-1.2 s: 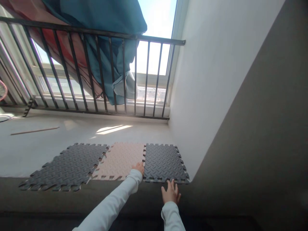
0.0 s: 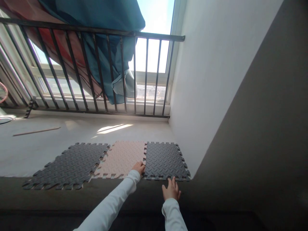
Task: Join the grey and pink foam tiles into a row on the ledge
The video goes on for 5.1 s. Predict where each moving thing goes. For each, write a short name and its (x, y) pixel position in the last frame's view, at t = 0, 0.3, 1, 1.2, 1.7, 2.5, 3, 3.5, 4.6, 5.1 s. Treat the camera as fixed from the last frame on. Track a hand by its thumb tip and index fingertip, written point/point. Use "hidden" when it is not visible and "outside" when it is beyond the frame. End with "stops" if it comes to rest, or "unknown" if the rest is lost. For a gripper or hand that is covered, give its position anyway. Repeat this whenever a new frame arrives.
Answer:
left hand: (140, 175)/(144, 169) (143, 174)/(145, 169) (145, 171)/(145, 164) (146, 172)/(146, 164) (145, 163)/(144, 157) (146, 158)/(146, 153) (146, 157)/(146, 151) (146, 157)/(147, 152) (149, 148)/(148, 145) unknown

